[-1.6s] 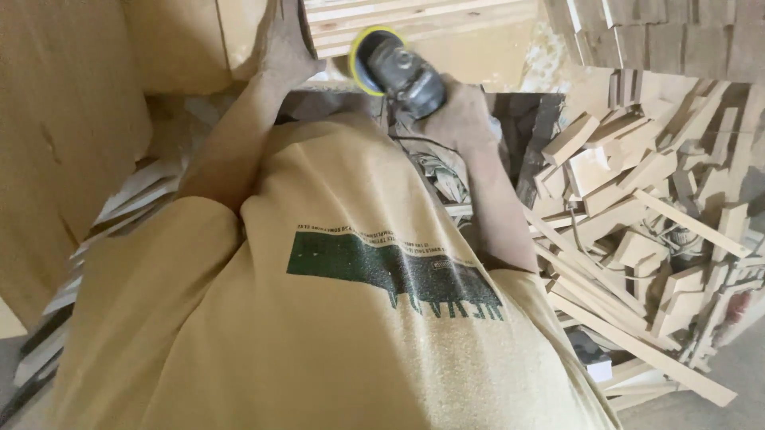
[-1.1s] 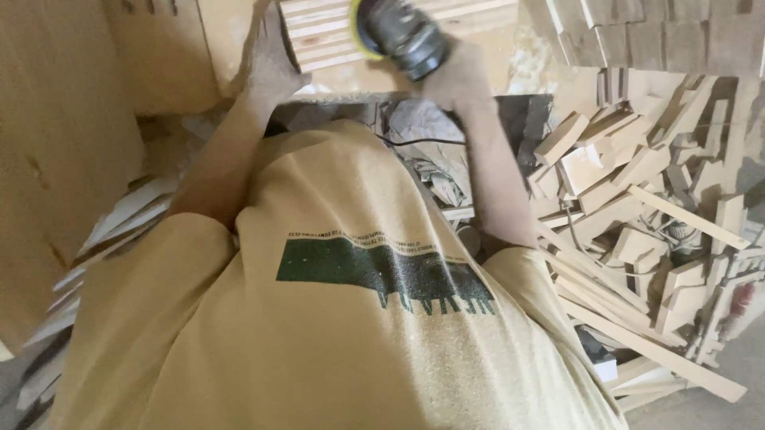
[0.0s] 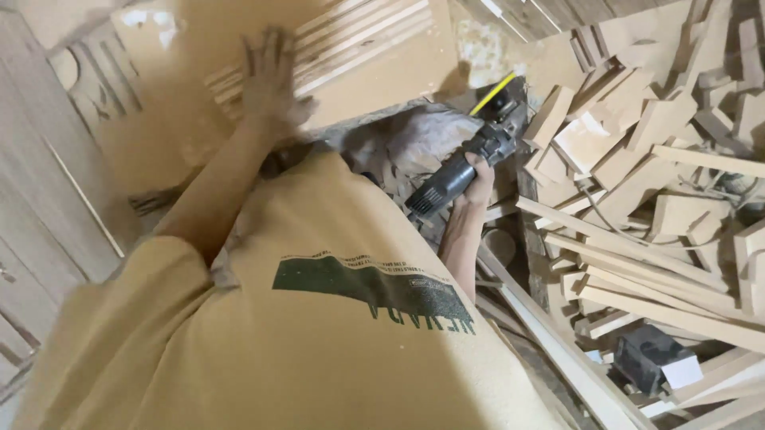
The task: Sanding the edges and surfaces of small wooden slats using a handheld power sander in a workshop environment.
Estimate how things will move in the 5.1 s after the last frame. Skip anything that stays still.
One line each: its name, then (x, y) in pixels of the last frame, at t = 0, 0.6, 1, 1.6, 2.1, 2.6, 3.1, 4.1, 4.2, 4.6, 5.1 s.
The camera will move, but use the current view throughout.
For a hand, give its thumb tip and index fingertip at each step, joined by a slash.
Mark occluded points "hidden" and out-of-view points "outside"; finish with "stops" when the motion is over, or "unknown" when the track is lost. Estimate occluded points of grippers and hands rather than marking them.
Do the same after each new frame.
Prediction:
black power sander with yellow disc: (478, 155) (500, 219) (486, 196) (461, 176) (441, 149) (364, 94) (398, 51) (371, 37) (397, 19) (376, 28) (401, 25)
stack of wooden slats: (325, 50) hidden hidden (282, 72) (286, 67) (272, 90) (282, 84) (281, 83) (283, 80) stops
right hand: (470, 153)/(465, 149) (503, 217)/(500, 208) (490, 190)/(486, 177) (462, 177)/(463, 159) (428, 152)/(427, 150) (373, 137)/(378, 117) (406, 95)/(406, 78) (382, 81)/(383, 51) (399, 63)/(405, 39) (385, 70)/(389, 40) (405, 71)/(414, 49)

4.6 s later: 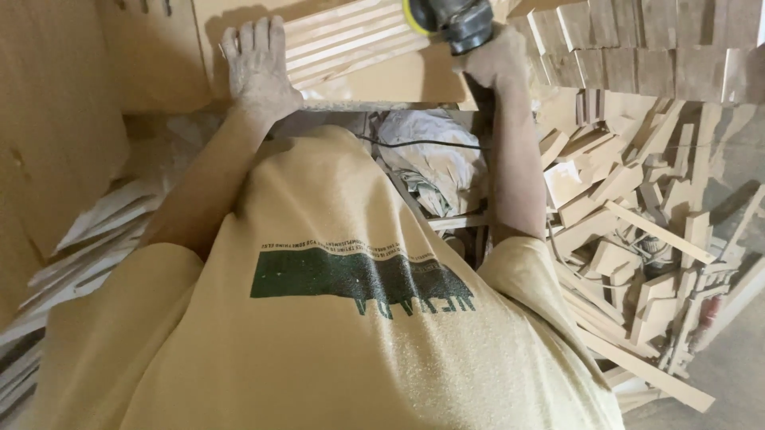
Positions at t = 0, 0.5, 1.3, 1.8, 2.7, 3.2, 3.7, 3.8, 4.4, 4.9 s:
black power sander with yellow disc: (464, 24) (487, 31) (411, 82) (506, 67) (370, 86) (342, 75) (332, 52) (323, 52) (331, 79) (372, 78)
stack of wooden slats: (353, 38) (356, 36) (351, 36) (352, 35) (390, 38) (387, 24) (390, 20) (390, 24) (388, 30) (385, 36)
left hand: (293, 95)/(273, 18) (285, 92)/(273, 19) (281, 89)/(270, 18) (284, 81)/(280, 12) (300, 91)/(273, 53) (291, 82)/(275, 48) (288, 87)/(271, 38) (289, 89)/(270, 35) (297, 90)/(267, 34) (297, 87)/(268, 38)
right hand: (458, 67)/(468, 40) (476, 75)/(487, 58) (423, 122)/(433, 87) (494, 91)/(514, 67) (393, 131)/(394, 92) (345, 118)/(350, 60) (346, 92)/(346, 44) (341, 88)/(344, 45) (356, 117)/(358, 81) (394, 124)/(393, 87)

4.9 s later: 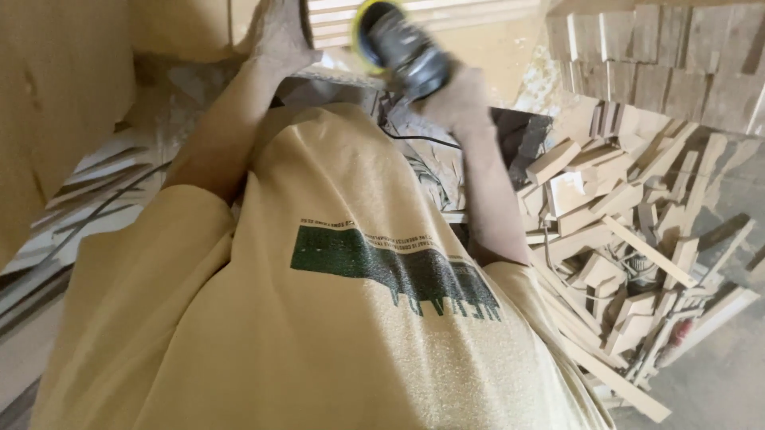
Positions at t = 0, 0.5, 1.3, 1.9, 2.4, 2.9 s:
black power sander with yellow disc: (409, 57) (530, 41) (573, 25) (508, 122) (499, 147) (486, 152)
stack of wooden slats: (424, 14) (410, 12) (421, 4) (425, 2) (411, 4) (426, 6)
left hand: (323, 55)/outside (322, 53)/outside (322, 45)/outside (335, 42)/outside (338, 41)/outside (374, 41)/outside
right hand: (424, 110)/(428, 70) (515, 90)/(516, 68) (553, 51)/(569, 38) (519, 116)/(500, 116) (504, 148)/(490, 137) (498, 161)/(478, 138)

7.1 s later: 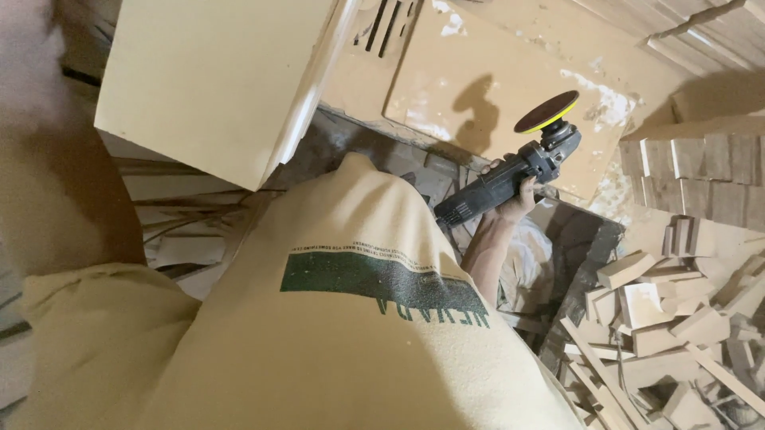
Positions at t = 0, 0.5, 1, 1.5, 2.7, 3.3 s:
black power sander with yellow disc: (512, 176) (516, 175) (554, 188) (620, 223) (662, 248) (640, 290)
right hand: (538, 173)/(511, 152) (539, 172)/(513, 153) (569, 189)/(550, 166) (637, 233)/(624, 199) (673, 262)/(651, 251) (654, 314)/(632, 279)

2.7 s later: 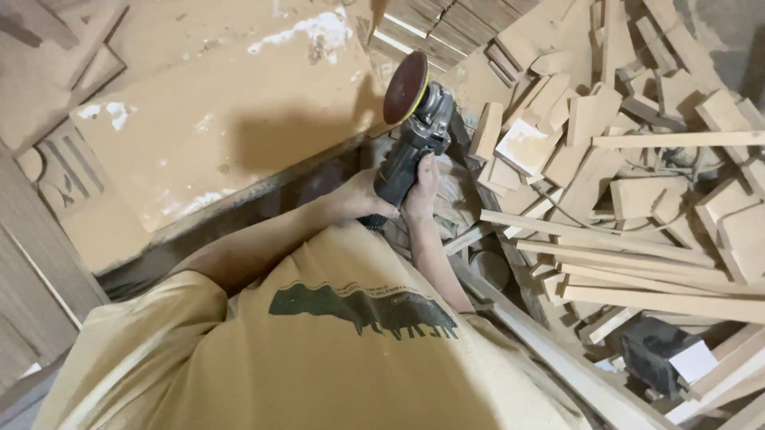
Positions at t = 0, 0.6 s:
black power sander with yellow disc: (414, 141) (431, 193)
left hand: (405, 216)/(401, 187) (390, 255)/(396, 217)
right hand: (430, 146)/(412, 149) (455, 205)/(420, 188)

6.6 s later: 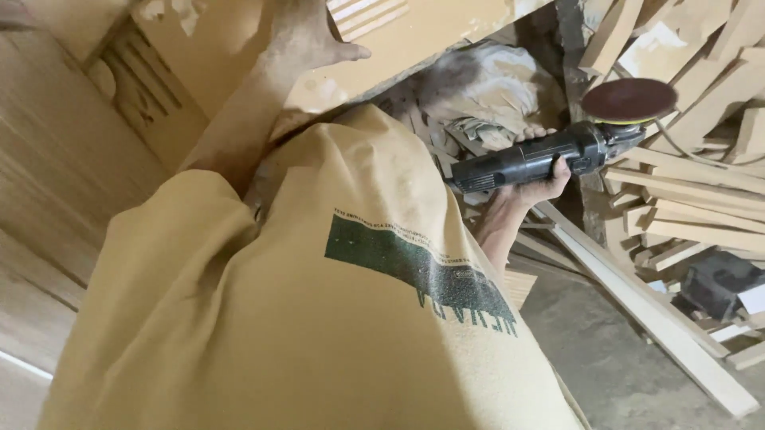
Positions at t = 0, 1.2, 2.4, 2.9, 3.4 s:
black power sander with yellow disc: (547, 155) (377, 13) (426, 27) (424, 46) (439, 29)
stack of wooden slats: (365, 14) (337, 27) (365, 13) stops
left hand: (369, 56)/outside (353, 61)/outside (353, 60)/outside (350, 55)/(326, 7) (351, 56)/(323, 3)
right hand: (527, 149)/(522, 136) (395, 59)/(406, 23) (443, 78)/(452, 31) (442, 91)/(448, 48) (452, 82)/(461, 45)

